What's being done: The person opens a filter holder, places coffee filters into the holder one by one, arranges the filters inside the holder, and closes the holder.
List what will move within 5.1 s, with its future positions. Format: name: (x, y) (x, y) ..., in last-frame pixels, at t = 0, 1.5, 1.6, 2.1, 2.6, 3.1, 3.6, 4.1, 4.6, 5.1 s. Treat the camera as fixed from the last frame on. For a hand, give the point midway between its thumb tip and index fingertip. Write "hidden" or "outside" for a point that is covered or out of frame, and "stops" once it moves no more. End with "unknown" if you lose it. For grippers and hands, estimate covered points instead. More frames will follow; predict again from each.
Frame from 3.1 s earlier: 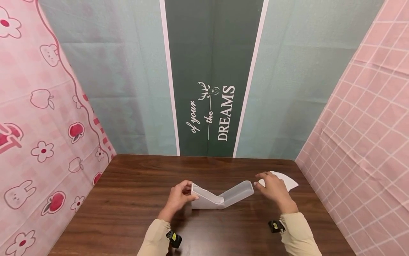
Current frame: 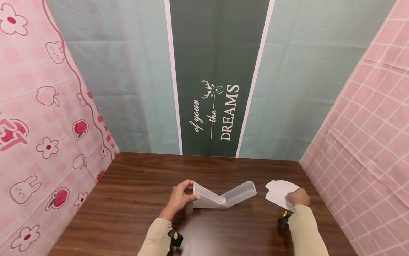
white paper coffee filter: (282, 188) (282, 177) (283, 176) (280, 175) (276, 170) (271, 167) (261, 167) (248, 169) (244, 169) (236, 171)
left hand: (202, 194) (202, 194) (202, 194) (202, 194) (202, 194) (202, 193) (201, 193) (202, 193) (202, 189) (205, 185)
right hand: (298, 198) (299, 186) (298, 185) (296, 183) (292, 178) (285, 174) (276, 175) (264, 175) (259, 177) (251, 177)

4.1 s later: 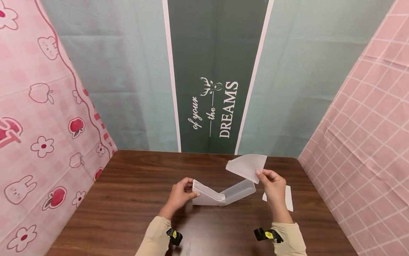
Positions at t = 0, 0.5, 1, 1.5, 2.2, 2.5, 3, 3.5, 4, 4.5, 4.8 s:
white paper coffee filter: (248, 167) (244, 167) (236, 170) (230, 172) (226, 174) (227, 176) (225, 179) (218, 184) (223, 188) (221, 188) (217, 189)
left hand: (201, 191) (202, 187) (205, 184) (209, 179) (209, 182) (210, 181) (210, 182) (211, 184) (206, 185) (197, 183) (198, 183)
right hand: (264, 173) (259, 174) (250, 175) (245, 177) (239, 178) (243, 172) (236, 174) (229, 183) (233, 184) (232, 188) (228, 188)

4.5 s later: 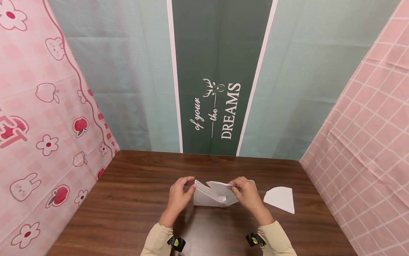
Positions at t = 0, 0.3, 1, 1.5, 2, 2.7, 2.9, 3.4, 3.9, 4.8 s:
white paper coffee filter: (222, 189) (219, 189) (214, 187) (211, 187) (208, 189) (209, 188) (209, 189) stops
right hand: (233, 189) (229, 189) (225, 186) (223, 188) (220, 189) (222, 187) (223, 186) (219, 190) (219, 193) (218, 193)

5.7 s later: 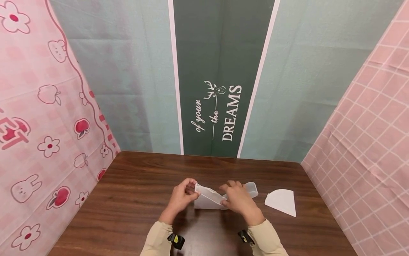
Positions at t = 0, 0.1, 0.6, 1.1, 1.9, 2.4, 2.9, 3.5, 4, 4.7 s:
right hand: (225, 198) (227, 198) (236, 195) (244, 192) (254, 191) (261, 195) (272, 199) (277, 198) (280, 198) (282, 201)

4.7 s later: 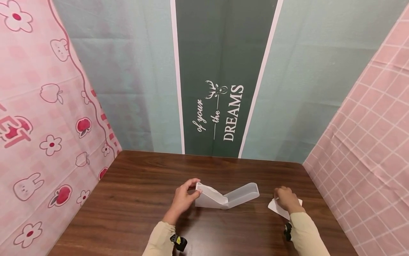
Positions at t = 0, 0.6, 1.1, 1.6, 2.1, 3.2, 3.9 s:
white paper coffee filter: (282, 208) (284, 210) (283, 207) (282, 198) (282, 195) (278, 190) (272, 182)
right hand: (284, 202) (286, 204) (291, 195) (293, 189) (294, 189) (295, 186) (290, 180)

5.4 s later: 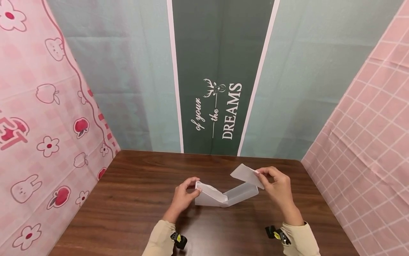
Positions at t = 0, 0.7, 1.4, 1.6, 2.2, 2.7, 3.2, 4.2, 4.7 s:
white paper coffee filter: (247, 176) (234, 179) (225, 185) (222, 186) (218, 189) (215, 190) (212, 190) (208, 192) (208, 192)
right hand: (263, 176) (249, 179) (238, 183) (235, 184) (229, 185) (225, 186) (222, 188) (218, 191) (219, 194)

